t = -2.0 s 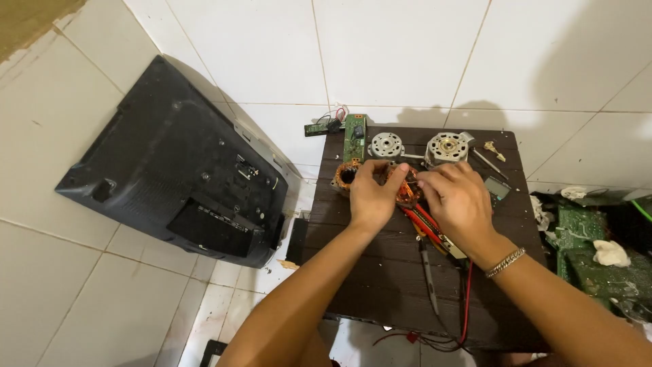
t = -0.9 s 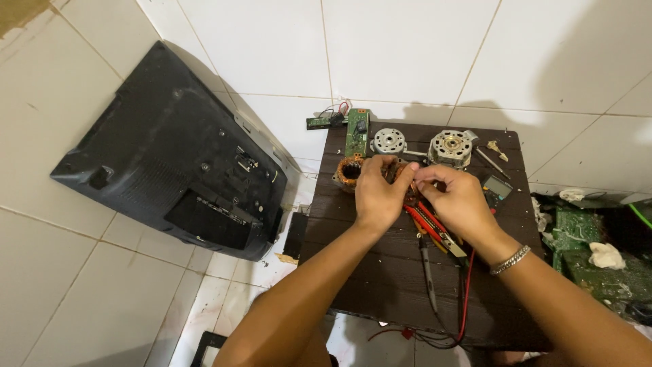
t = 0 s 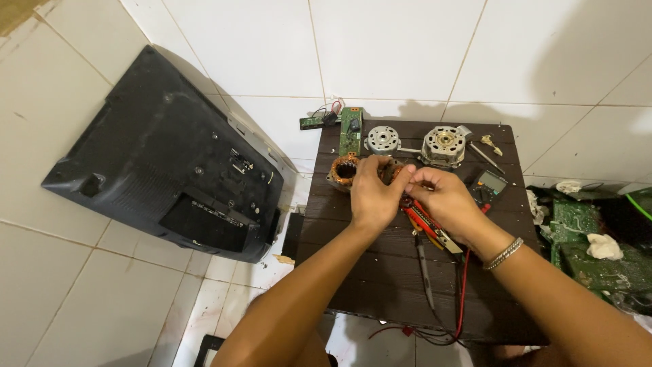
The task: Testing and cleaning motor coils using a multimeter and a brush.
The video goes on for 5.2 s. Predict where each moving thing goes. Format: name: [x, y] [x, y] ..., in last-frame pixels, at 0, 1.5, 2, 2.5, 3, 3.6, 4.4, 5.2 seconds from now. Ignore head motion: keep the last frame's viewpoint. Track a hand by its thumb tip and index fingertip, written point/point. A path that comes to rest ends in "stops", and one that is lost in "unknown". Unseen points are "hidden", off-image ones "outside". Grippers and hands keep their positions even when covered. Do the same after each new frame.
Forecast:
left hand: [413, 168]/[390, 165] [410, 169]/[387, 167] [399, 164]/[377, 164] [402, 165]/[379, 164] [399, 166]/[379, 165] [403, 164]/[386, 168] [408, 168]/[389, 171] [413, 172]/[391, 171]
right hand: [405, 186]/[404, 186] [399, 196]/[407, 174] [415, 195]/[416, 193] [400, 200]/[404, 192] [429, 186]/[425, 188] [432, 179]/[421, 168] [407, 190]/[401, 188] [409, 194]/[409, 196]

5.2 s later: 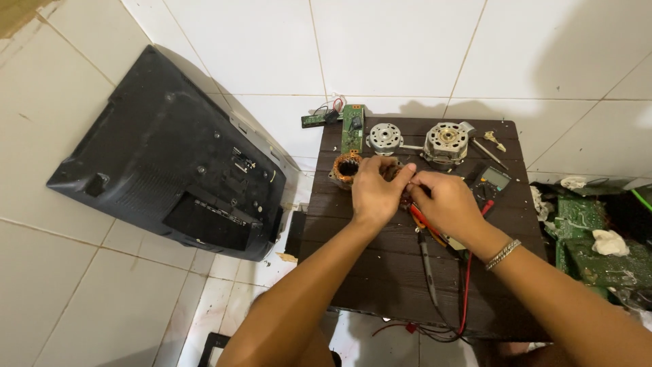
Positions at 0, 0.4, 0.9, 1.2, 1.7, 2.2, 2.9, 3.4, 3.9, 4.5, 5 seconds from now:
right hand: [411, 189]/[411, 192] [407, 196]/[409, 196] [407, 197]/[409, 197] [412, 194]/[412, 196] [413, 200]/[409, 193] [412, 191]/[409, 191] [409, 199]/[410, 197] [416, 198]/[416, 195] [414, 205]/[408, 197] [411, 198]/[410, 196] [416, 194]/[410, 191]

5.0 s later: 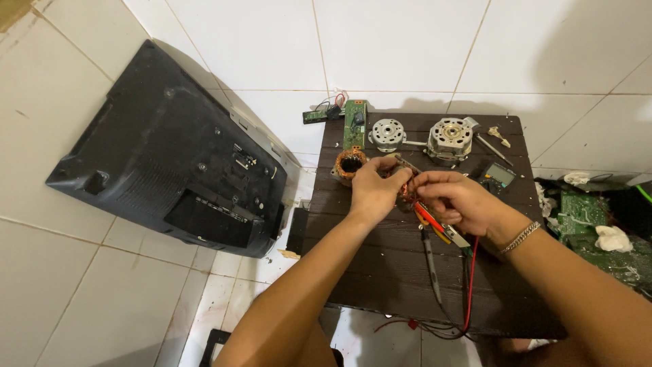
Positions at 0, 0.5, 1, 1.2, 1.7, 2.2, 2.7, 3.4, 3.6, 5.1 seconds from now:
right hand: [419, 192]/[414, 189] [414, 188]/[416, 188] [427, 171]/[426, 174] [424, 177]/[421, 175] [425, 170]/[417, 165] [421, 172]/[416, 167] [409, 179]/[404, 178] [418, 177]/[415, 180] [425, 170]/[422, 173] [414, 176]/[416, 168]

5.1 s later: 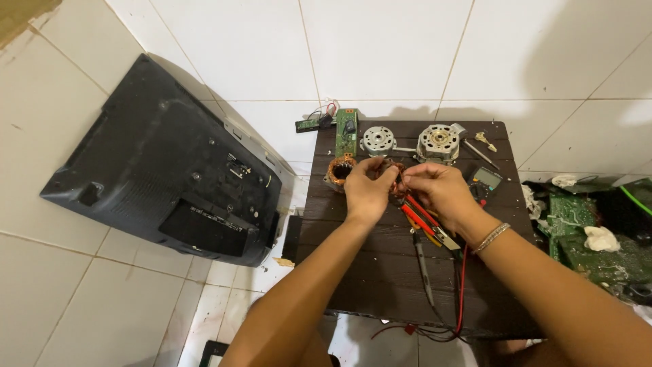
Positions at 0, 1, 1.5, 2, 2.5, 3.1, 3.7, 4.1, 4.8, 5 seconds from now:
left hand: [396, 169]/[382, 161] [395, 168]/[380, 159] [382, 159]/[368, 155] [382, 158]/[369, 156] [390, 160]/[377, 157] [397, 165]/[383, 160] [399, 168]/[385, 160] [403, 172]/[389, 161] [407, 178]/[394, 164] [406, 178]/[395, 164]
right hand: [403, 181]/[405, 173] [402, 190]/[402, 173] [409, 186]/[405, 179] [411, 187]/[406, 183] [411, 183]/[406, 182] [407, 179]/[405, 177] [404, 190]/[398, 184] [405, 192]/[408, 196] [413, 198]/[407, 201] [407, 198]/[409, 202]

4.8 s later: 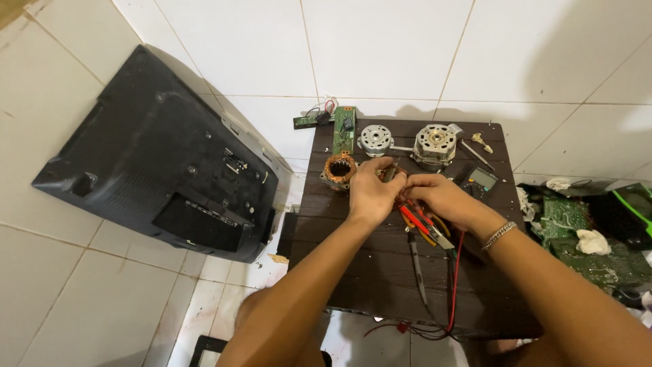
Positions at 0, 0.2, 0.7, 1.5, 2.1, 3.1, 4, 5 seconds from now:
motor stator with reddish copper windings: [391, 179] [391, 180] [390, 178] [384, 177] [379, 176] [394, 172] [395, 172] [376, 116]
left hand: [403, 176]/[391, 162] [402, 176]/[391, 162] [401, 176]/[386, 154] [395, 176]/[381, 154] [387, 169]/[371, 151] [381, 155]/[371, 150] [393, 149]/[388, 156] [380, 95]/[371, 108]
right hand: [409, 196]/[402, 199] [403, 196]/[404, 200] [406, 205]/[402, 200] [400, 200]/[394, 201] [391, 195]/[390, 182] [416, 167]/[410, 166] [448, 159]/[440, 147] [401, 114]/[399, 113]

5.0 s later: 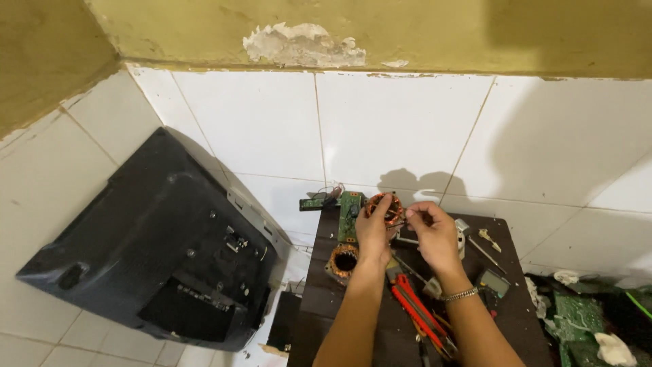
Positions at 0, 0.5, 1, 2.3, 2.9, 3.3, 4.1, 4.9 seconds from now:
left hand: [390, 194]/[379, 201] [387, 195]/[383, 204] [383, 190]/[370, 201] [378, 189]/[366, 200] [379, 187]/[365, 200] [381, 190]/[365, 199] [382, 192]/[371, 200] [373, 187]/[371, 199]

